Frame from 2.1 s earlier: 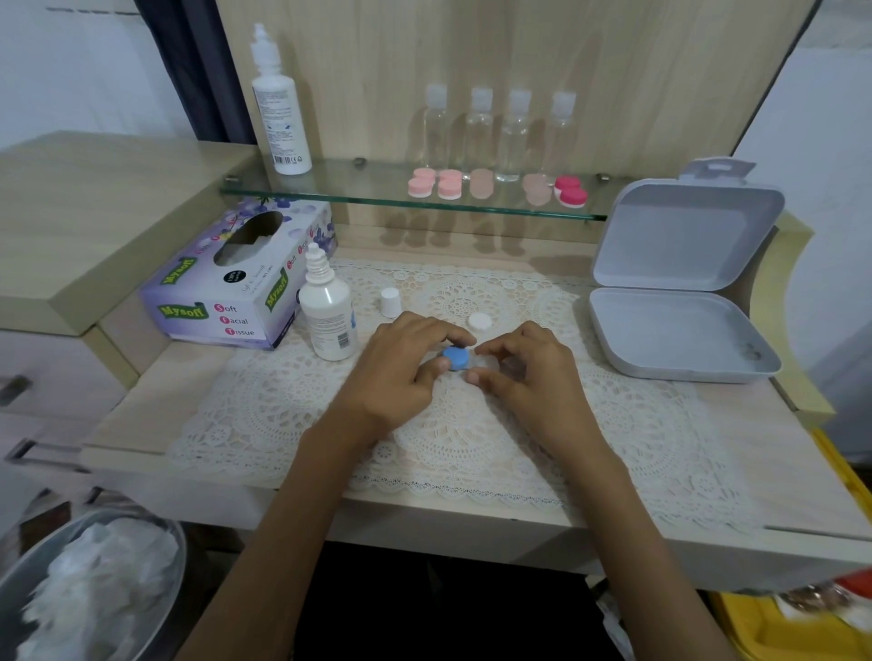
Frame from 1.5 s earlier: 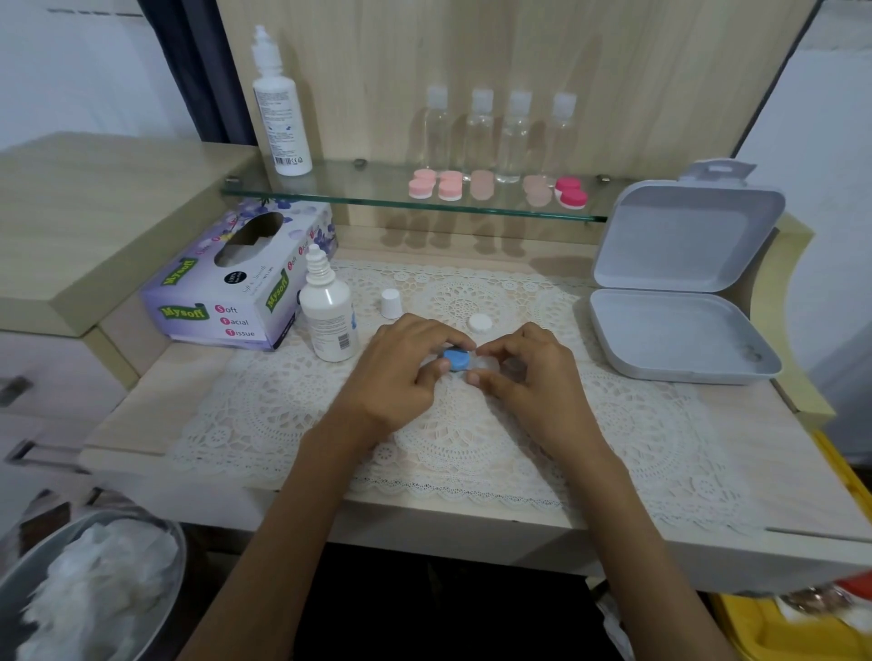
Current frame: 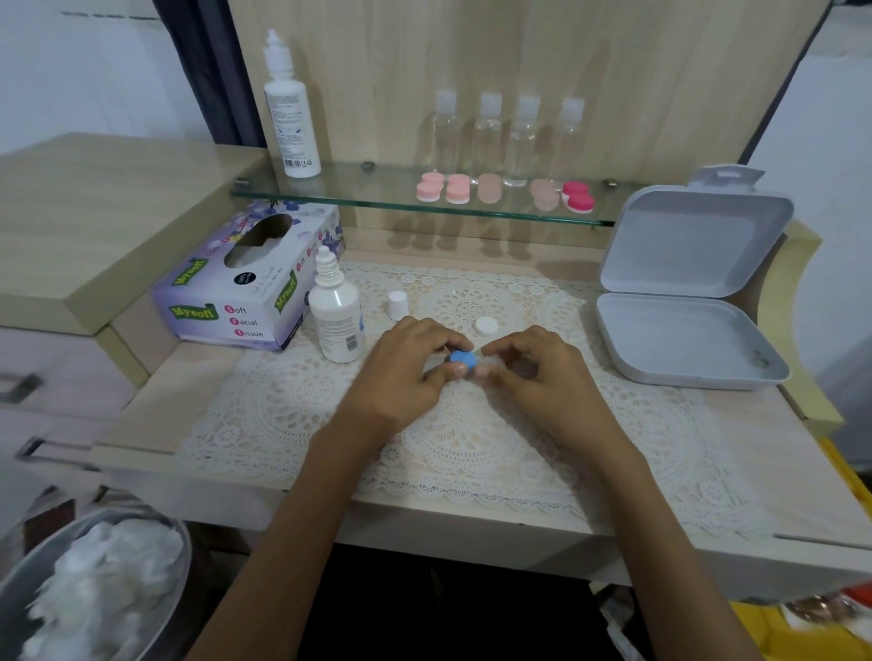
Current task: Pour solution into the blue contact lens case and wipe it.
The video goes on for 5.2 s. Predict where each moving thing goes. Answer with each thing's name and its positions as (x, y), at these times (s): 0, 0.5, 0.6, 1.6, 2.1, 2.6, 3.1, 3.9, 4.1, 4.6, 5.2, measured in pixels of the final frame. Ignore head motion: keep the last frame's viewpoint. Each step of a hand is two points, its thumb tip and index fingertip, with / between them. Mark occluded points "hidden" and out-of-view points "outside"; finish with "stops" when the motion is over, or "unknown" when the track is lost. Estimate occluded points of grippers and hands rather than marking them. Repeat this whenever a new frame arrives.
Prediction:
blue and white contact lens case: (476, 365) (478, 367) (478, 367) (477, 366) (478, 366) (477, 366) (477, 367) (476, 367) (476, 366) (480, 360) (502, 328)
blue lens case cap: (462, 358) (463, 361) (463, 360) (462, 359) (463, 359) (463, 359) (463, 360) (462, 360) (463, 361) (467, 352) (500, 317)
white lens case cap: (485, 324) (487, 327) (487, 331) (492, 363) (493, 363) (493, 364) (493, 366) (491, 364) (490, 365) (492, 365) (506, 337)
left hand: (465, 362)/(472, 343) (467, 362)/(474, 343) (467, 362)/(474, 343) (467, 362)/(473, 342) (467, 363)/(473, 342) (467, 363)/(473, 342) (467, 364)/(473, 343) (467, 365)/(474, 344) (466, 366)/(472, 345) (464, 358)/(468, 326) (459, 351)/(452, 311)
right hand: (474, 365)/(481, 350) (494, 331)/(476, 322) (488, 328)/(480, 322) (467, 377)/(496, 358) (472, 373)/(499, 358) (467, 375)/(496, 355) (466, 376)/(491, 351) (480, 376)/(489, 356) (479, 374)/(491, 355) (490, 374)/(491, 354) (496, 337)/(512, 333)

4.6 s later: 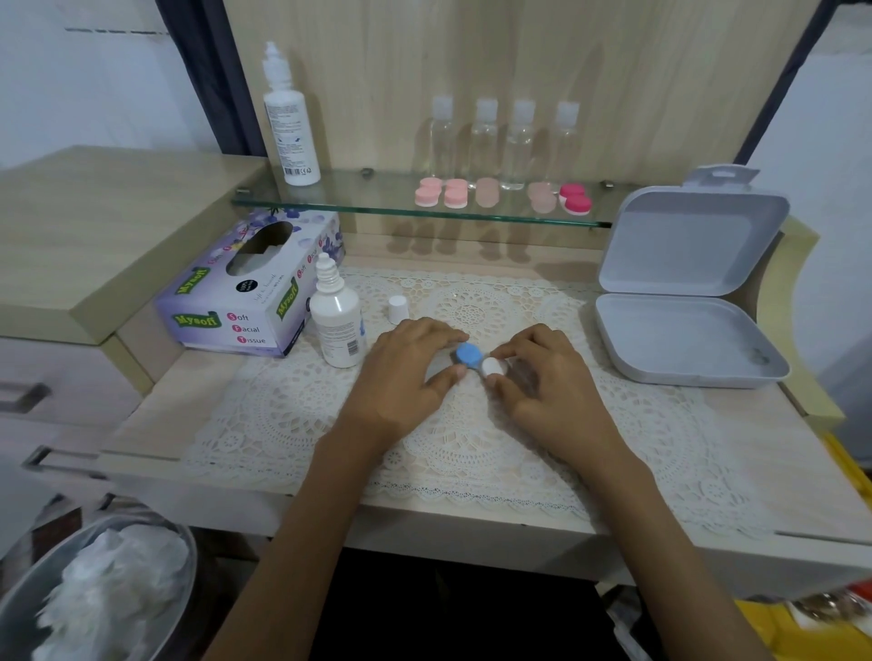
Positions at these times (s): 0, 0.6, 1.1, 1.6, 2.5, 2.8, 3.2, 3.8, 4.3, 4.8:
blue and white contact lens case: (480, 363) (501, 331) (517, 202) (512, 190) stops
blue lens case cap: (467, 354) (499, 319) (517, 192) (511, 182) stops
white lens case cap: (492, 367) (505, 339) (516, 207) (513, 194) stops
transparent contact lens case: (541, 199) (541, 199) (541, 199) (541, 195) (541, 188) (522, 232) (481, 359) (480, 365) stops
translucent pink lens case cap: (540, 189) (540, 189) (540, 189) (538, 186) (536, 181) (505, 218) (467, 352) (466, 359) stops
translucent pink lens case cap: (542, 203) (542, 203) hidden hidden (548, 190) (535, 239) (497, 359) (495, 363) stops
left hand: (464, 361)/(468, 329) (460, 353)/(452, 314) (460, 352)/(452, 310) (459, 356)/(453, 309) (460, 353)/(452, 310) (460, 353)/(452, 311) (463, 367)/(462, 327) (473, 365)/(472, 341) (470, 367)/(469, 346) (468, 364)/(476, 344)
right hand: (491, 376)/(492, 356) (496, 339)/(511, 335) (513, 210)/(529, 214) (513, 190)/(534, 190) (546, 190)/(548, 171) (523, 242)/(520, 213) (491, 360)/(480, 347) (493, 373)/(482, 348) stops

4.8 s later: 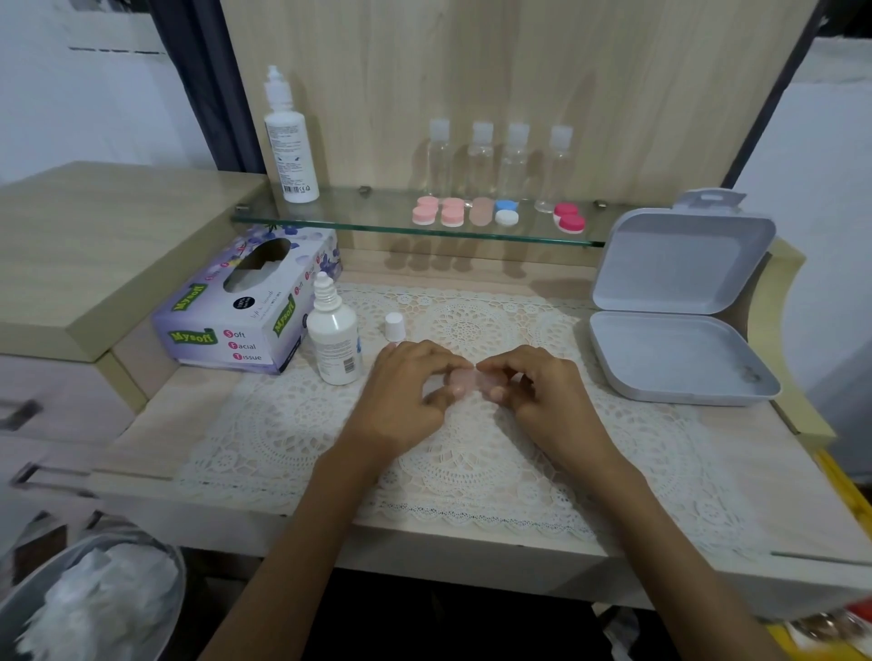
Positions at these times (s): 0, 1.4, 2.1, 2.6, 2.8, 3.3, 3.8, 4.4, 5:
translucent pink lens case cap: (462, 379) (461, 374) (431, 356) hidden hidden hidden hidden hidden hidden
left hand: (464, 382)/(472, 361) (467, 380)/(471, 357) (431, 358)/(429, 326) (472, 380)/(469, 355) stops
right hand: (493, 388)/(478, 366) (485, 391)/(476, 364) (484, 392)/(475, 366) (482, 392)/(476, 365) (470, 389)/(476, 357) (475, 387)/(485, 370) (495, 396)/(481, 359) (492, 389)/(481, 358) (467, 383)/(488, 351)

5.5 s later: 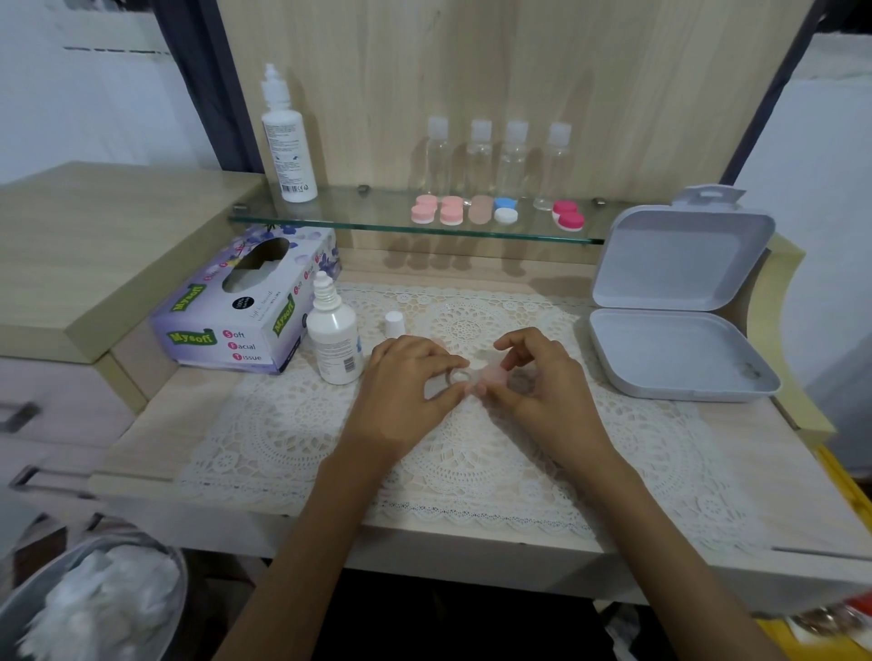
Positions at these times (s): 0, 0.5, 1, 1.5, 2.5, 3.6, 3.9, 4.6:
transparent contact lens case: (474, 380) (476, 380) (474, 379) (477, 375) (653, 341) (654, 338) (575, 339) (480, 384)
translucent pink lens case cap: (492, 376) (515, 354) (509, 359) stops
left hand: (473, 379)/(470, 359) (473, 377)/(469, 362) (473, 378)/(468, 361) (462, 374)/(451, 324) (462, 372)/(449, 323) (462, 373)/(450, 325) (462, 374)/(453, 326) (474, 391)/(471, 368)
right hand: (475, 378)/(492, 344) (517, 360)/(511, 340) (498, 371)/(492, 356) (485, 381)/(493, 362) (634, 337)/(646, 326) (642, 345)/(656, 319) (567, 345)/(575, 327) (493, 388)/(500, 364)

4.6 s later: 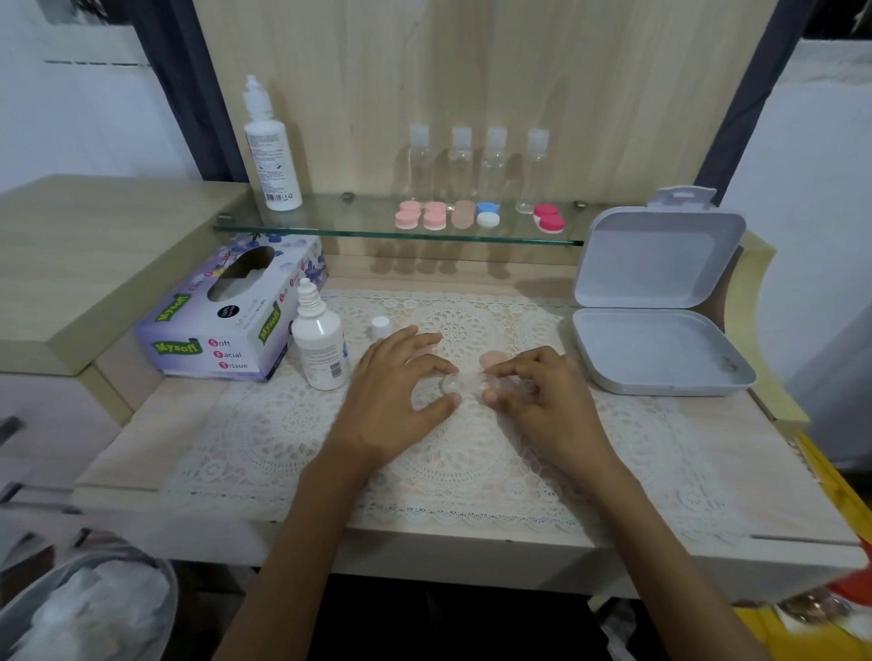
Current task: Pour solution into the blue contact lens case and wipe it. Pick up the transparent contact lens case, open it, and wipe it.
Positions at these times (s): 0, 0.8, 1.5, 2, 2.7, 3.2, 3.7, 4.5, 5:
white tissue: hidden hidden hidden (259, 250) (371, 187) (458, 356) (473, 373) (461, 371) (463, 362)
left hand: (459, 393)/(457, 370) (280, 197)/(304, 173) (255, 277)/(257, 279) (240, 237)/(236, 240) (362, 172)/(365, 159) (452, 367)/(463, 355) (457, 389)/(468, 373) (452, 390)/(467, 381) (456, 390)/(468, 382)

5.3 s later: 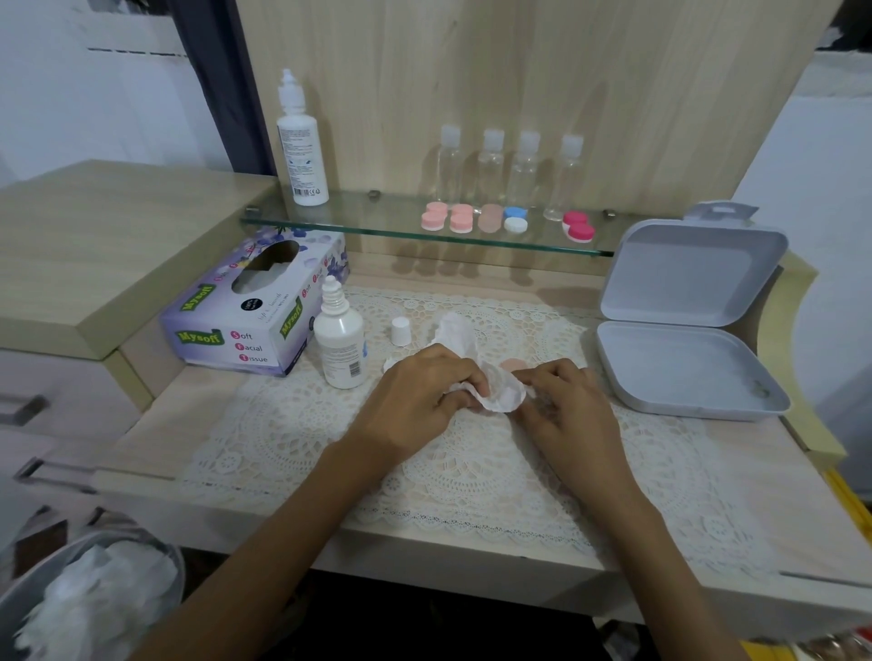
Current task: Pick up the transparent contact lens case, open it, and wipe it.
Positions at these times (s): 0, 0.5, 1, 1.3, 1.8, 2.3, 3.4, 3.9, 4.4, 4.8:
transparent contact lens case: hidden hidden (495, 394) (504, 388) (496, 386) (498, 391) (477, 400) stops
white tissue: (484, 372) (484, 374) (458, 356) (477, 375) (474, 380) (467, 369) (459, 362) (454, 349) (482, 333) (558, 343)
left hand: (473, 397)/(490, 388) (473, 397)/(484, 389) (465, 361)/(466, 339) (477, 396)/(480, 359) (473, 404)/(472, 369) (476, 399)/(465, 360) (463, 360)/(465, 362) (450, 344)/(447, 338) (456, 353)/(453, 333) (482, 410)/(480, 374)
right hand: (510, 396)/(506, 373) (507, 395)/(506, 367) (505, 394)/(506, 375) (503, 389)/(501, 368) (504, 395)/(502, 366) (504, 393)/(504, 367) (492, 407)/(495, 388) (482, 392)/(494, 357) (500, 350)/(502, 358) (574, 346)/(588, 355)

